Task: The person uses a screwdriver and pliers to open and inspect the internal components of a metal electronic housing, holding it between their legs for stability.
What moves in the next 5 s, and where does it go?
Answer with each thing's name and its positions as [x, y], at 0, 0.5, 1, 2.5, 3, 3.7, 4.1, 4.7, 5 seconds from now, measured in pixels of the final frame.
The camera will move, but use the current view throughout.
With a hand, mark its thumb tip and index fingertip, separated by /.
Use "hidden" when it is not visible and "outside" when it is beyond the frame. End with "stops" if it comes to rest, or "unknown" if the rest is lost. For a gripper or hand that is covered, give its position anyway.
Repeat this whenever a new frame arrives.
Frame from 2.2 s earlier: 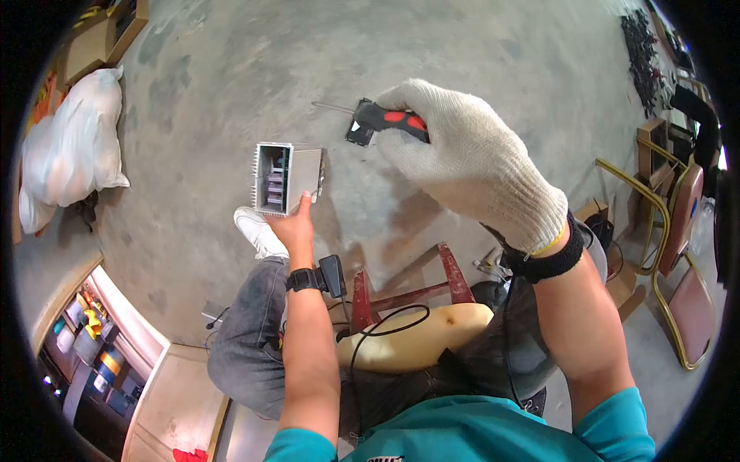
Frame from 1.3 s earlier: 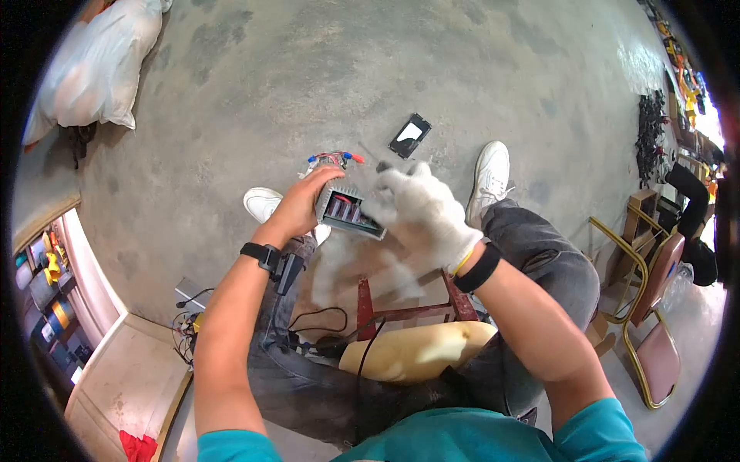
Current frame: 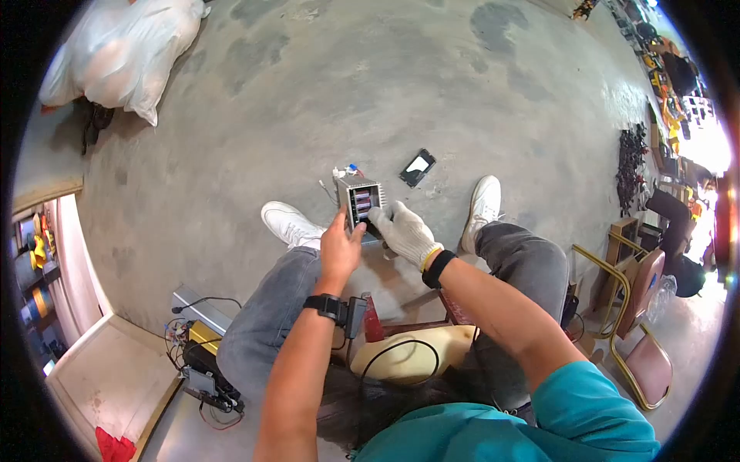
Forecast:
ribbed silver metal housing: [361, 201] [360, 209] [348, 216] [354, 206] [351, 204] [337, 209] stops
black and red screwdriver: hidden [498, 189] [626, 265] [531, 293] [513, 275] [479, 166] [448, 147] [437, 160] [481, 148]
black cover plate with white label: [417, 167] [417, 167] [417, 167] [417, 167] [417, 167] [417, 167] [417, 167] [424, 170] [459, 157]
left hand: [362, 226]/[345, 205] [358, 226]/[343, 206] [348, 236]/[334, 217] [348, 222]/[337, 214] [348, 226]/[334, 218] [299, 204]/[276, 193] [339, 223]/[316, 196] [329, 211]/[304, 184] [323, 198]/[295, 177]
right hand: [370, 213]/[383, 224] [511, 196]/[501, 191] [637, 279]/[634, 261] [532, 307]/[528, 302] [507, 289]/[507, 284] [484, 175]/[479, 177] [435, 156]/[442, 157] [435, 163]/[434, 160] [469, 157]/[474, 155]

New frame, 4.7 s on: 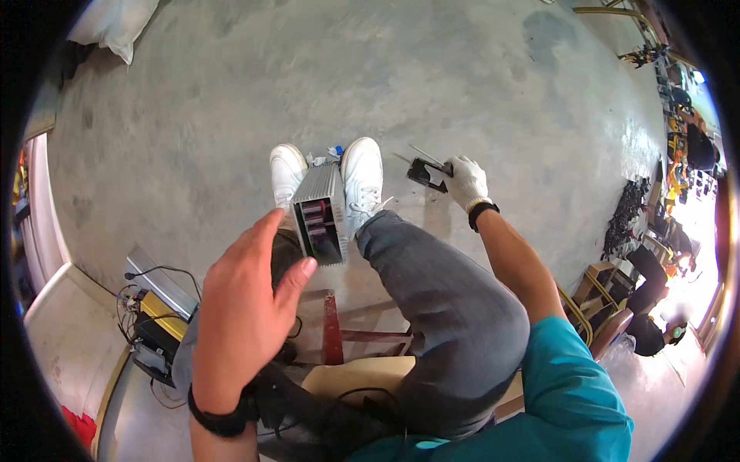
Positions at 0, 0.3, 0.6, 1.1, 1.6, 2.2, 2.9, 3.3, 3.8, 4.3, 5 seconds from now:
ribbed silver metal housing: [320, 215] [320, 215] [320, 215] [320, 215] [320, 215] [320, 215] [320, 215] [320, 215] [319, 220] [335, 215] [332, 203]
black and red screwdriver: [446, 167] [505, 176] [635, 184] [525, 383] [419, 340] [407, 367] [394, 334] [442, 299] [428, 264] [442, 254] [406, 256]
black cover plate with white label: [428, 174] [476, 177] [598, 159] [462, 355] [369, 323] [331, 322] [353, 326] [372, 282] [368, 237] [396, 217] [355, 220]
left hand: [310, 269]/[277, 213] [303, 240]/[266, 192] [283, 237]/[250, 206] [326, 322]/[298, 294] [331, 305]/[318, 285] [332, 330]/[336, 309] [332, 331]/[327, 313] [279, 247]/[279, 234] [302, 244]/[300, 230] [368, 253]/[357, 233] [331, 233]/[321, 208]
right hand: [443, 171]/[443, 166] [488, 184]/[493, 181] [613, 198]/[609, 185] [481, 406]/[478, 379] [389, 354]/[394, 343] [374, 388]/[377, 368] [376, 360]/[369, 332] [401, 311]/[396, 299] [389, 263]/[380, 251] [405, 250]/[403, 241] [368, 260]/[364, 250]

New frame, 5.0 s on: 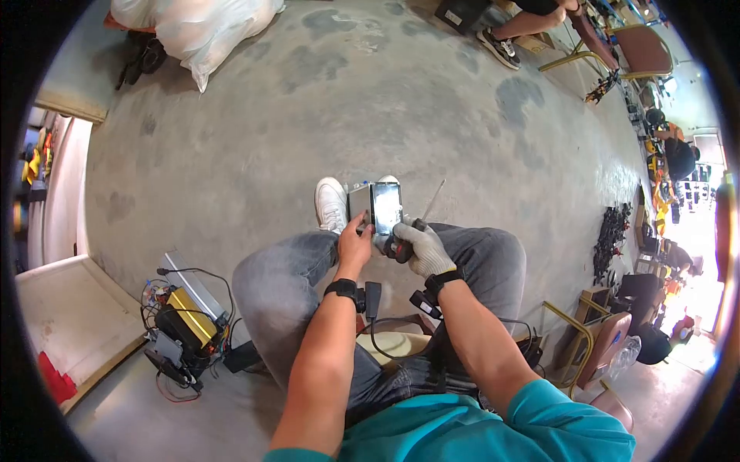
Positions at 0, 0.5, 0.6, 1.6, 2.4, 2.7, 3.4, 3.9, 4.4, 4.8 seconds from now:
ribbed silver metal housing: [369, 206] [375, 203] [375, 203] [378, 199] [383, 196] [384, 195] [384, 195] [379, 202] [377, 205] [372, 206]
black and red screwdriver: [419, 224] [422, 221] [422, 220] [412, 217] [406, 218] [404, 217] [407, 218] [400, 223] stops
black cover plate with white label: [386, 208] [388, 205] [389, 205] [387, 204] [384, 202] [383, 201] [383, 203] [372, 221] [370, 226] [368, 226]
right hand: [396, 226]/[393, 223] [398, 223]/[394, 220] [399, 221]/[394, 218] [394, 220]/[402, 213] [391, 223]/[402, 207] [393, 224]/[402, 206] [393, 223]/[400, 207] [385, 227]/[391, 224] [384, 227]/[388, 221] [383, 226]/[385, 222]

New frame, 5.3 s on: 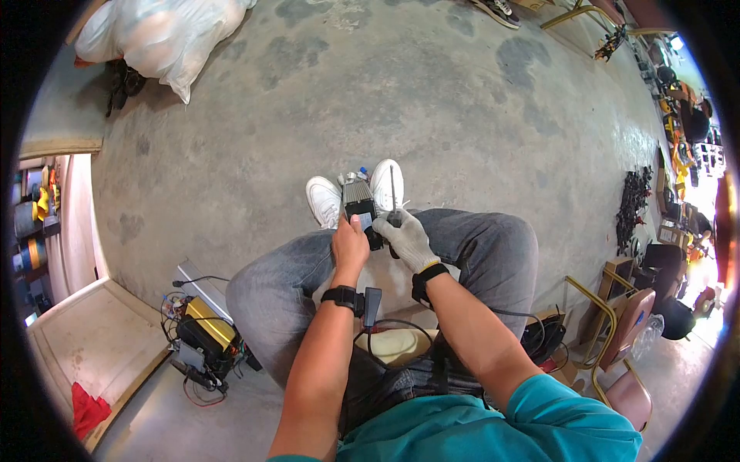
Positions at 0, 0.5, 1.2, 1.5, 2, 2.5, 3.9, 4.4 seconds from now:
ribbed silver metal housing: [358, 202] [359, 203] [356, 207] [356, 207] [356, 204] [362, 206] [365, 212] [360, 218]
black and red screwdriver: [394, 216] [393, 216] [425, 229] [531, 213] [482, 236] [464, 240] [513, 239] [501, 338]
black cover plate with white label: [363, 222] [363, 222] [357, 215] [359, 217] [349, 215] [351, 221] [360, 220] [362, 225]
left hand: [352, 214]/[346, 214] [353, 212]/[346, 220] [363, 221]/[345, 224] [365, 221]/[346, 225] [356, 222]/[342, 225] [357, 225]/[343, 228] [357, 229]/[328, 220] [351, 288]/[362, 273]
right hand: [375, 222]/[380, 219] [375, 221]/[381, 219] [407, 235]/[409, 232] [526, 205]/[520, 198] [478, 239]/[473, 243] [460, 244]/[460, 250] [511, 252]/[510, 240] [508, 368]/[509, 325]

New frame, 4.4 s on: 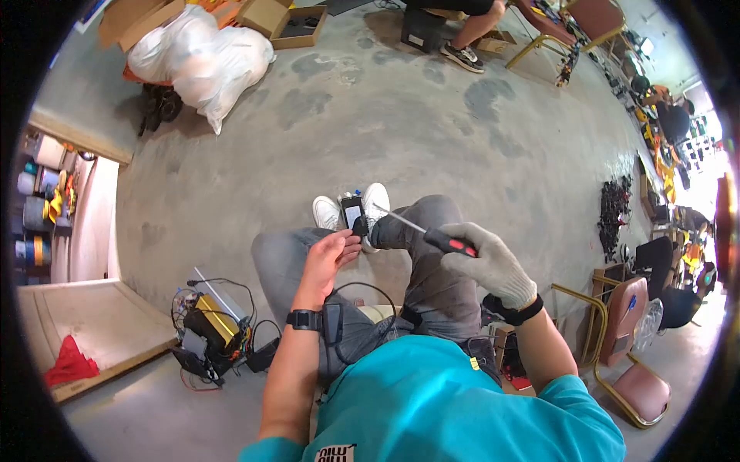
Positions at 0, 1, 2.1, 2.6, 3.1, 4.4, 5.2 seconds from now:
black and red screwdriver: [437, 238] [407, 256] [407, 248] [397, 232] [375, 194] [362, 185] [359, 183]
left hand: [340, 238]/[348, 233] [337, 232]/[345, 234] [343, 235]/[347, 237] [343, 227]/[350, 229] [342, 219]/[332, 220] [348, 226]/[346, 229] [347, 224]/[346, 227]
right hand: [447, 260]/[444, 234] [419, 280]/[413, 254] [429, 261]/[429, 239] [416, 246]/[417, 225] [390, 209]/[384, 188] [371, 197]/[365, 181] [363, 194]/[364, 170]

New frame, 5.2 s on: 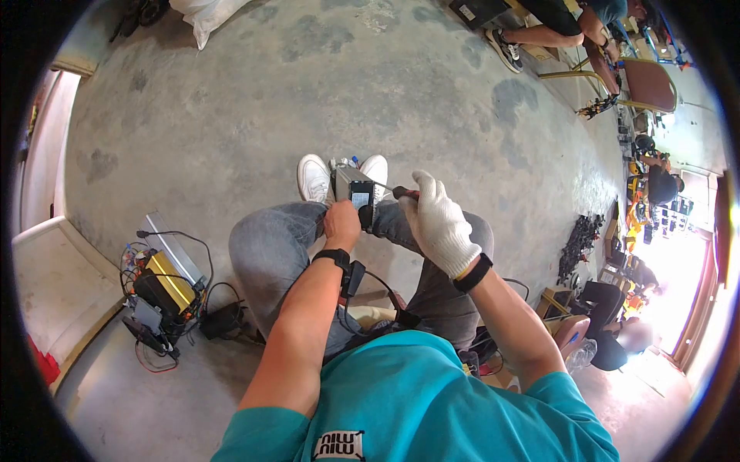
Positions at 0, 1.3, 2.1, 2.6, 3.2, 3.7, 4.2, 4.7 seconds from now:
black and red screwdriver: [401, 192] [400, 190] [392, 192] [390, 191] [395, 192] [404, 188] [397, 191] [425, 171]
right hand: [403, 209]/[412, 178] [403, 204]/[409, 179] [399, 216]/[397, 198] [402, 212]/[400, 196] [416, 213]/[407, 197] [410, 191]/[420, 190] [403, 200]/[400, 190] [435, 181]/[433, 178]

